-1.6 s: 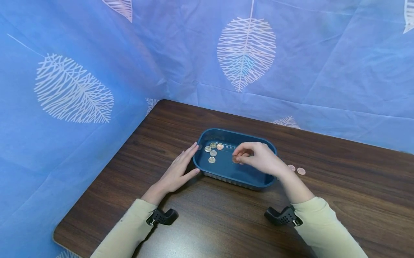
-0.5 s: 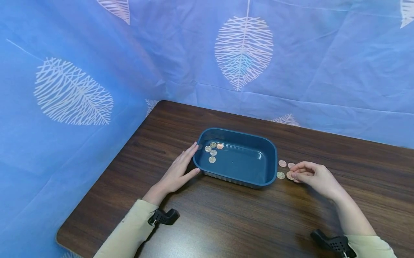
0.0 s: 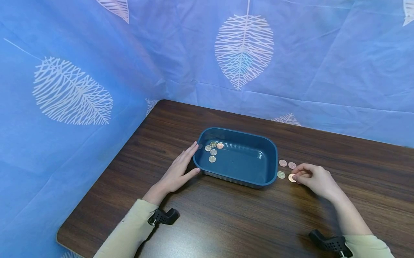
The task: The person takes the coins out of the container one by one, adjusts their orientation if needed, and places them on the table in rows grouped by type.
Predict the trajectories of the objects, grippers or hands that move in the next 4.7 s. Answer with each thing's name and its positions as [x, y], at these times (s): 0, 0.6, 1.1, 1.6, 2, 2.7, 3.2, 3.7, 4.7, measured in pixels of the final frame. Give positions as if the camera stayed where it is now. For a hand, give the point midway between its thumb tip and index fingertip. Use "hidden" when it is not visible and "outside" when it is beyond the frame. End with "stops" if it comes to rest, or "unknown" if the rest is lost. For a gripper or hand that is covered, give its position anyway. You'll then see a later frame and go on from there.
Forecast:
copper coin: [292, 178] [300, 178] [312, 176] [312, 172] stops
right hand: [297, 175] [304, 174] [316, 173] [316, 169] [317, 170] [276, 141] [218, 149] [216, 158] [221, 164]

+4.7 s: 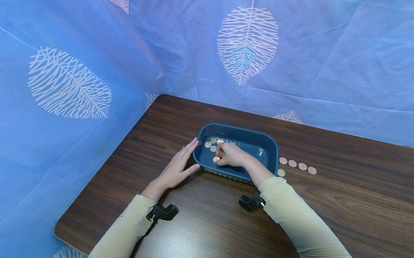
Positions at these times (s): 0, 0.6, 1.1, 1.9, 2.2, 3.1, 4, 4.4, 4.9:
silver coin: [216, 160] [227, 154] [279, 151] [291, 175] stops
silver coin: [213, 148] [213, 148] [213, 148] [213, 148] [213, 148] [213, 148] [213, 148] [213, 152] [215, 158]
right hand: [221, 161] [229, 153] [281, 149] [295, 174] [295, 175] [277, 146] [215, 146] [216, 151] [219, 158]

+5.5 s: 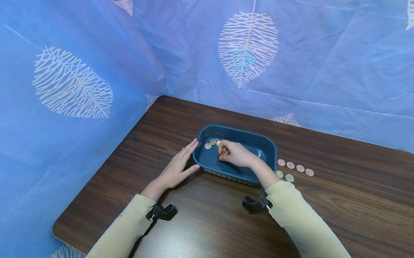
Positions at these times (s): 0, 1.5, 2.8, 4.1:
silver coin: [221, 156] [299, 178] [300, 180] hidden
right hand: [225, 156] [304, 174] [303, 175] [252, 141]

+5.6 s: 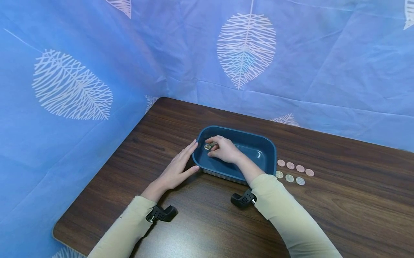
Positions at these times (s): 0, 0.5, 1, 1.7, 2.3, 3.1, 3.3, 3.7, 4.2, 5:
silver coin: [208, 147] [208, 149] [211, 154] [213, 157] [215, 157] [250, 156] [267, 159] [297, 169] [312, 182] [312, 185]
right hand: [211, 148] [212, 150] [214, 155] [217, 160] [219, 156] [256, 154] [272, 158] [303, 167] [318, 179] [314, 182]

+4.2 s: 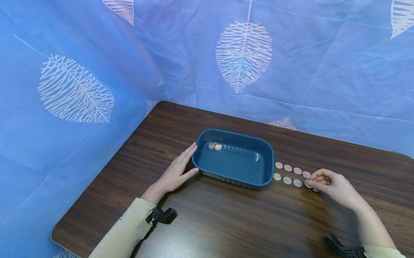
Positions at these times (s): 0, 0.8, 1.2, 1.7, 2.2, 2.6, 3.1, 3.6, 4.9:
copper coin: [218, 147] [218, 147] [218, 147] [218, 147] [218, 147] [218, 147] [218, 147] [221, 151] [225, 154]
right hand: [314, 181] [311, 184] [311, 184] [296, 161] [244, 141] [221, 144] [220, 149] [223, 151] [226, 156]

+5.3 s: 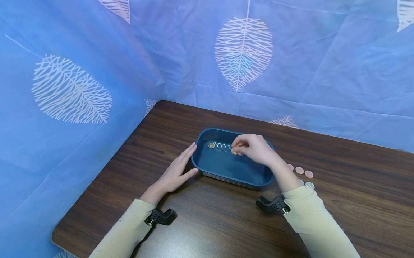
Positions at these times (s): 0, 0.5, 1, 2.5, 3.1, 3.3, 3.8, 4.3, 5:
copper coin: [235, 151] [302, 161] [321, 176] hidden [320, 178] stops
gold-toned coin: [212, 145] [212, 145] [212, 145] [212, 145] [212, 145] [212, 145] [211, 146] [212, 151] [215, 154]
right hand: [239, 149] [306, 158] [324, 173] [264, 138] [216, 137] [213, 141] [215, 146] [215, 151] [219, 157]

